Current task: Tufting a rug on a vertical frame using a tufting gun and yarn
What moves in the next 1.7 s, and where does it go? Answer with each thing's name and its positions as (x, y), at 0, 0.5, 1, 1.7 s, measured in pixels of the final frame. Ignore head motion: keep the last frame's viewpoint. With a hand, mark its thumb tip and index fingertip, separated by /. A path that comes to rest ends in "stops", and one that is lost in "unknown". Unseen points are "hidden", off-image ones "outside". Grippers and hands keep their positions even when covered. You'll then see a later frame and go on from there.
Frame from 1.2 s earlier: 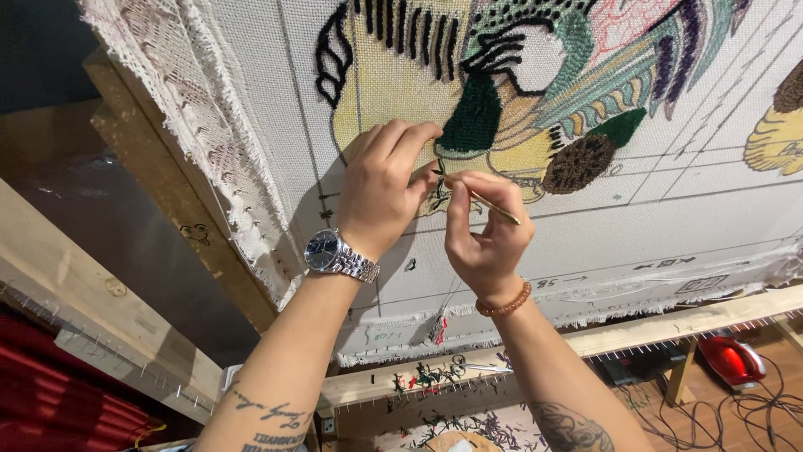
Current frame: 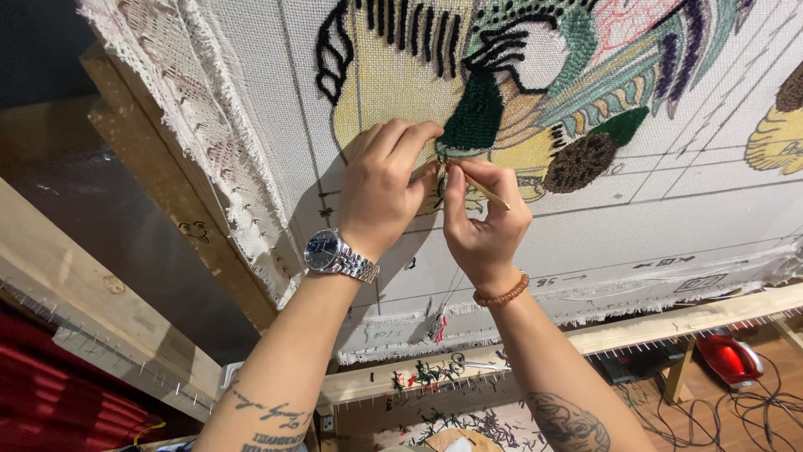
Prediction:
thin gold metal hook tool: (483, 190) (478, 178) (494, 205) (475, 180)
right hand: (458, 169)/(461, 167) (456, 158)/(457, 155) (467, 188)/(476, 184) (455, 164)/(455, 155)

